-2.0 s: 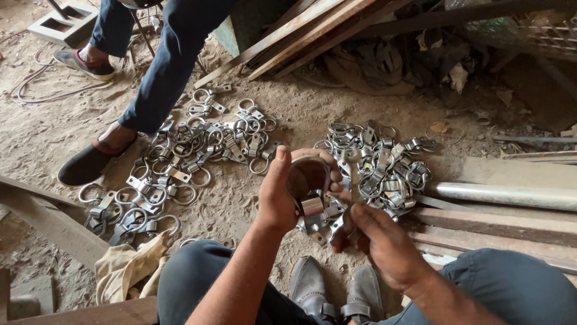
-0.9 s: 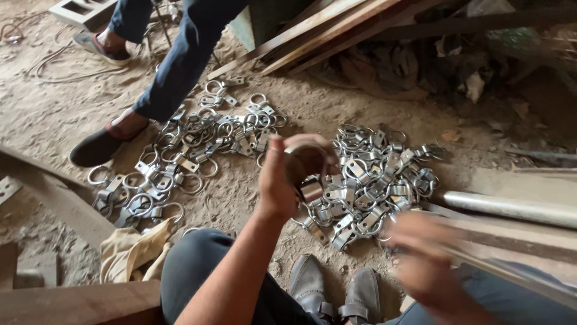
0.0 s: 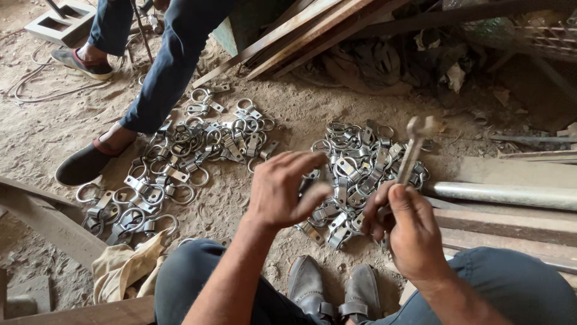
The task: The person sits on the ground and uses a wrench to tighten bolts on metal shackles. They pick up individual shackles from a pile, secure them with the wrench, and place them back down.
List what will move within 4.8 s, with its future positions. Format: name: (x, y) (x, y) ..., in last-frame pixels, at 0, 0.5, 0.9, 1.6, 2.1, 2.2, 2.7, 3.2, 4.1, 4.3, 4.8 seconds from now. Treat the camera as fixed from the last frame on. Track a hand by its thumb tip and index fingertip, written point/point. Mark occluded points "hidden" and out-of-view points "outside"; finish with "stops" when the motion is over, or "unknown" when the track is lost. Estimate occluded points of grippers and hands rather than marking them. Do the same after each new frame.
steel open-ended wrench: (407, 164) (318, 212) (346, 184) (365, 173) (406, 162) (391, 166) (363, 182) (340, 194) (416, 233) (412, 227) (402, 211)
steel ring shackle with flat tab: (311, 185) (285, 174) (306, 183) (295, 182) (294, 172) (289, 172) (288, 176) (304, 184) (300, 177) (302, 180) (310, 176)
left hand: (292, 158)/(318, 156) (240, 134)/(295, 138) (258, 141)/(313, 147) (249, 141)/(303, 147) (251, 143)/(302, 145) (241, 153)/(292, 145) (242, 164)/(279, 152) (261, 171)/(301, 161) (255, 170)/(294, 157) (257, 170)/(299, 158) (264, 167)/(317, 158)
right hand: (397, 187)/(379, 204) (342, 220)/(344, 227) (354, 194)/(339, 205) (365, 200)/(351, 214) (404, 185)/(389, 209) (389, 197)/(374, 219) (347, 219)/(345, 223) (343, 218)/(347, 227) (355, 230)/(357, 236) (338, 217)/(343, 223) (341, 219)/(340, 214)

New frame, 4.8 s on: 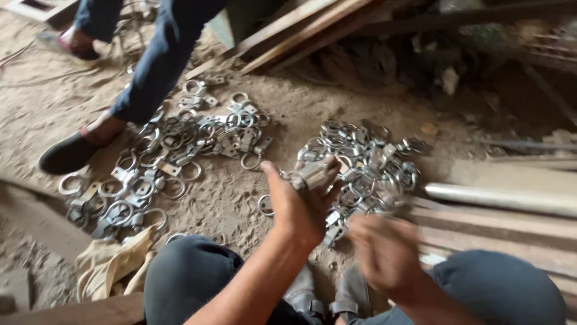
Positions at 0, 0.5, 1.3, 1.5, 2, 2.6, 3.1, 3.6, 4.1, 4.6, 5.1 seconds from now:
steel open-ended wrench: (402, 212) (392, 195) (394, 182) (347, 196) (333, 202) (318, 208) (323, 202) (325, 203) (369, 177) (397, 169) (369, 187)
steel ring shackle with flat tab: (308, 176) (306, 176) (303, 184) (295, 185) (292, 181) (288, 179) (294, 178) (292, 177) (308, 184) (329, 184) (295, 172)
left hand: (262, 166)/(315, 158) (270, 147)/(305, 144) (277, 169)/(311, 128) (264, 166)/(302, 131) (250, 155)/(307, 143) (257, 168)/(296, 145) (265, 172)/(303, 142) (265, 167)/(299, 137) (259, 148)/(316, 146) (330, 194)/(346, 163) (270, 142)/(298, 137)
right hand: (339, 219)/(338, 214) (358, 214)/(352, 216) (365, 211)/(354, 219) (367, 223)/(357, 222) (362, 234)/(358, 230) (337, 241)/(341, 244) (338, 237)/(341, 230) (337, 236)/(343, 242) (354, 200)/(338, 210) (396, 176)/(391, 198) (397, 221)/(375, 228)

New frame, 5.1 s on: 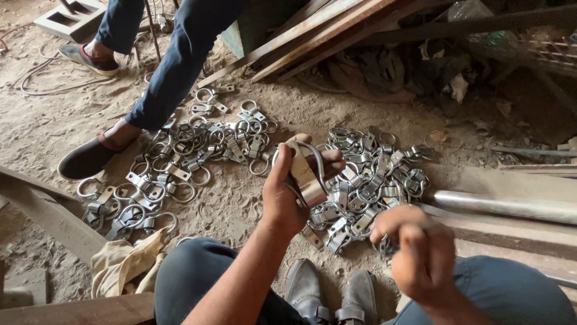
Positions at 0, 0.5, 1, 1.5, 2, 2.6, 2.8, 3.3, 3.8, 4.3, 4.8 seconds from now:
steel open-ended wrench: (376, 190) (352, 205) (347, 202) (340, 202) (338, 201) (339, 200) (337, 200) (330, 202) (327, 208) (314, 203) (316, 202)
steel ring shackle with flat tab: (304, 173) (303, 174) (298, 172) (300, 173) (298, 173) (302, 170) (312, 176) (309, 176) (307, 180) (288, 180) (289, 180)
left hand: (281, 144)/(307, 140) (283, 146)/(305, 137) (285, 152)/(297, 136) (295, 153)/(304, 137) (286, 155)/(299, 137) (291, 151)/(307, 128) (299, 158)/(319, 139) (295, 159)/(311, 155) (289, 160)/(300, 164) (260, 172)/(288, 171) (259, 171)/(289, 168)
right hand: (404, 224)/(382, 230) (356, 216)/(344, 207) (358, 216)/(342, 209) (351, 216)/(340, 215) (351, 219)/(340, 212) (348, 218)/(331, 217) (347, 217)/(330, 226) (335, 218)/(334, 242) (330, 216)/(328, 231) (320, 216)/(323, 224) (319, 215)/(322, 224)

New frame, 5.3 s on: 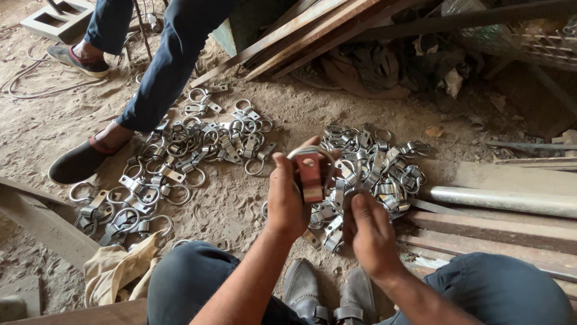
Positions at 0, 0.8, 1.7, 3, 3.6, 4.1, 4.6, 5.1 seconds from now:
steel open-ended wrench: (350, 194) (383, 179) (387, 187) hidden (358, 190) (427, 156) (345, 186) (413, 156)
steel ring shackle with flat tab: (310, 174) (353, 204) (341, 194) (291, 177) (296, 177) (299, 190) (287, 183) (305, 189)
left hand: (276, 155)/(315, 137) (351, 221)/(382, 187) (347, 202)/(368, 182) (251, 148)/(294, 147) (247, 142)/(302, 139) (273, 156)/(304, 146) (237, 153)/(274, 147) (254, 148)/(297, 148)
right hand: (361, 197)/(346, 214) (374, 196)/(363, 189) (371, 195)/(365, 193) (384, 223)/(368, 218) (363, 208)/(351, 207) (425, 173)/(414, 198) (349, 202)/(335, 219) (412, 178)/(397, 204)

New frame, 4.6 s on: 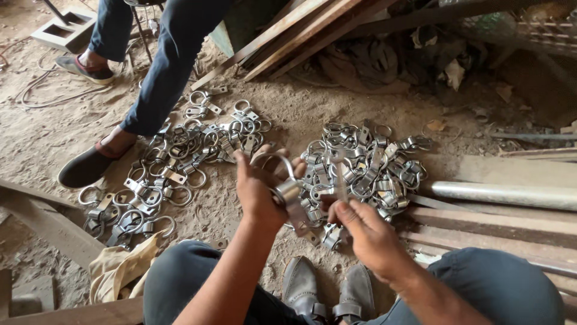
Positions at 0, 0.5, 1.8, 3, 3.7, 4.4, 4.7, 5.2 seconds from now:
steel open-ended wrench: (342, 188) (405, 158) (429, 225) (460, 150) (448, 195) (419, 183) (379, 168) (385, 191)
steel ring shackle with flat tab: (283, 185) (299, 192) (301, 186) (314, 180) hidden hidden hidden hidden
steel ring shackle with flat tab: hidden hidden hidden hidden (238, 151) (245, 153) (266, 144) (325, 210)
left hand: (233, 156)/(270, 150) (248, 152)/(291, 151) (259, 154)/(308, 151) (315, 195)/(310, 193) (254, 161)/(237, 152) (254, 154)/(242, 159) (263, 143)/(262, 142) (317, 185)/(327, 181)
right hand: (345, 204)/(332, 221) (404, 180)/(388, 207) (375, 231)/(364, 235) (453, 181)/(432, 195) (437, 215)/(432, 223) (414, 207)/(410, 216) (383, 188)/(372, 195) (363, 218)/(357, 191)

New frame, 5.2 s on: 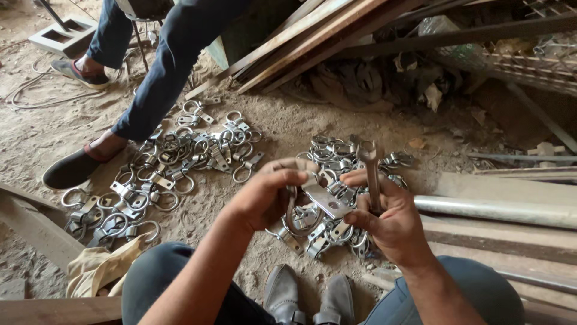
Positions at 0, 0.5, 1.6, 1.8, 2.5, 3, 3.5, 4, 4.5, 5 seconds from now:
steel open-ended wrench: (373, 185) (385, 175) (387, 181) (386, 181) (349, 194) (324, 224) (318, 212) (305, 214) stops
steel ring shackle with flat tab: (313, 202) (346, 220) (323, 178) (329, 179) (313, 211) (281, 194) (277, 193) (277, 195) (276, 192) (275, 188)
left hand: (306, 177)/(316, 173) (334, 194)/(345, 218) (278, 174)/(300, 183) (285, 185)/(308, 171) (316, 257)/(291, 167) (263, 158)/(272, 159) (258, 154)/(266, 156) (266, 156)/(270, 158) (277, 162)/(273, 161) (278, 164)/(272, 161)
right hand: (350, 211)/(346, 184) (376, 190)/(372, 201) (383, 190)/(377, 192) (385, 187)/(371, 194) (351, 209)/(348, 218) (336, 211)/(314, 228) (322, 221)/(319, 210) (313, 229)/(303, 220) (308, 231)/(297, 218) (310, 231)/(296, 216)

